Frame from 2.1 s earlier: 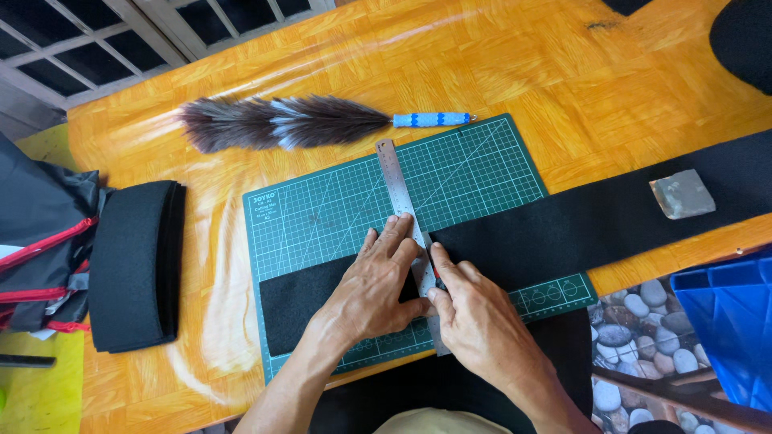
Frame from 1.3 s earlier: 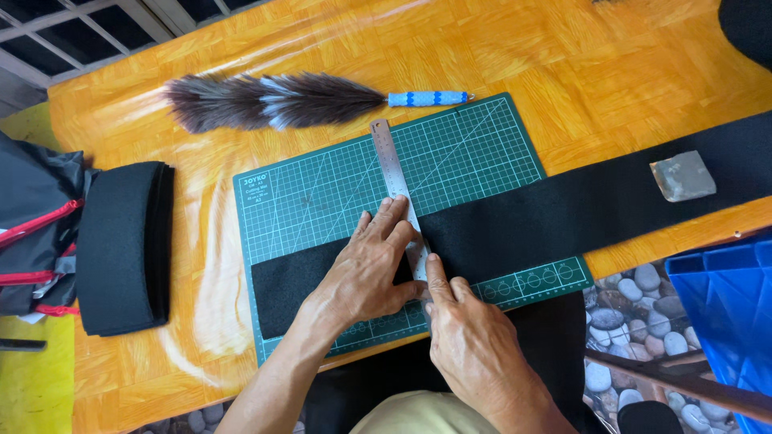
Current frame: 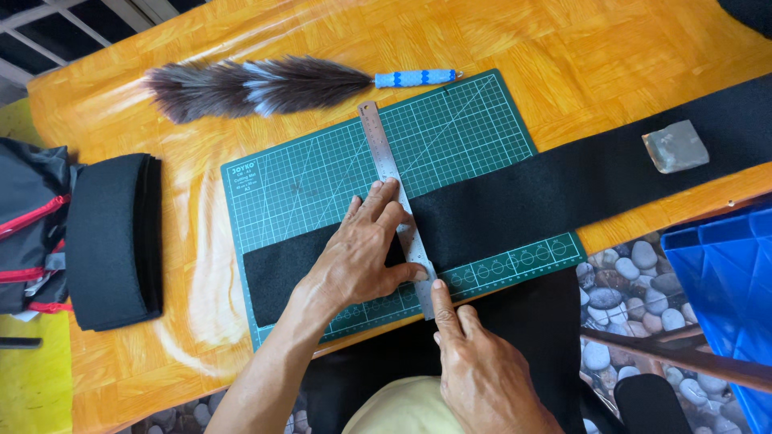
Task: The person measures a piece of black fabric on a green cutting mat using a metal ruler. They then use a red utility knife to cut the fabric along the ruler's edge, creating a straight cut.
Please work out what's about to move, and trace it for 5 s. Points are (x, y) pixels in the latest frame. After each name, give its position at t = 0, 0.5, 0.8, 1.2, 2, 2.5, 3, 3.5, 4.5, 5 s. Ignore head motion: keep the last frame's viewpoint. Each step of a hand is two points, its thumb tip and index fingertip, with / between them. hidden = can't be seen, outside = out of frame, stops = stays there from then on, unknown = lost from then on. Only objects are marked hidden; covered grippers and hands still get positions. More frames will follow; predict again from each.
red utility knife: (433, 274) (438, 284) (442, 288) (447, 292) (484, 269) (482, 269) (475, 259) (424, 237) (411, 216) (416, 228)
right hand: (436, 340)/(438, 282) (443, 351)/(443, 293) (446, 356)/(445, 297) (453, 357)/(452, 294) (442, 313)/(494, 240) (442, 312)/(493, 240) (462, 275)/(471, 223) (423, 258)/(422, 207) (427, 275)/(417, 221) (440, 300)/(423, 235)

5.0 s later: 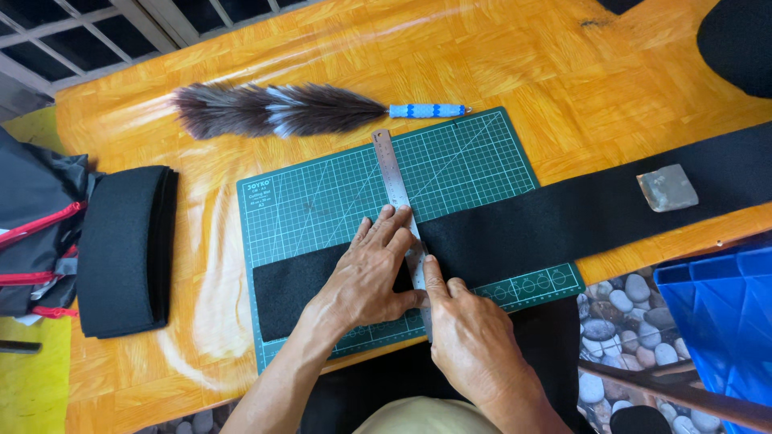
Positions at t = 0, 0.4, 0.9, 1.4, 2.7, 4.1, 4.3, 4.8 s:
red utility knife: (425, 251) (430, 266) (436, 285) (439, 294) (448, 310) (440, 174) (435, 174) (440, 182)
right hand: (445, 322)/(431, 258) (451, 344)/(435, 273) (461, 365)/(440, 293) (465, 369)/(445, 302) (462, 382)/(453, 315) (418, 218)/(454, 148) (417, 214)/(448, 152) (416, 215)/(450, 154)

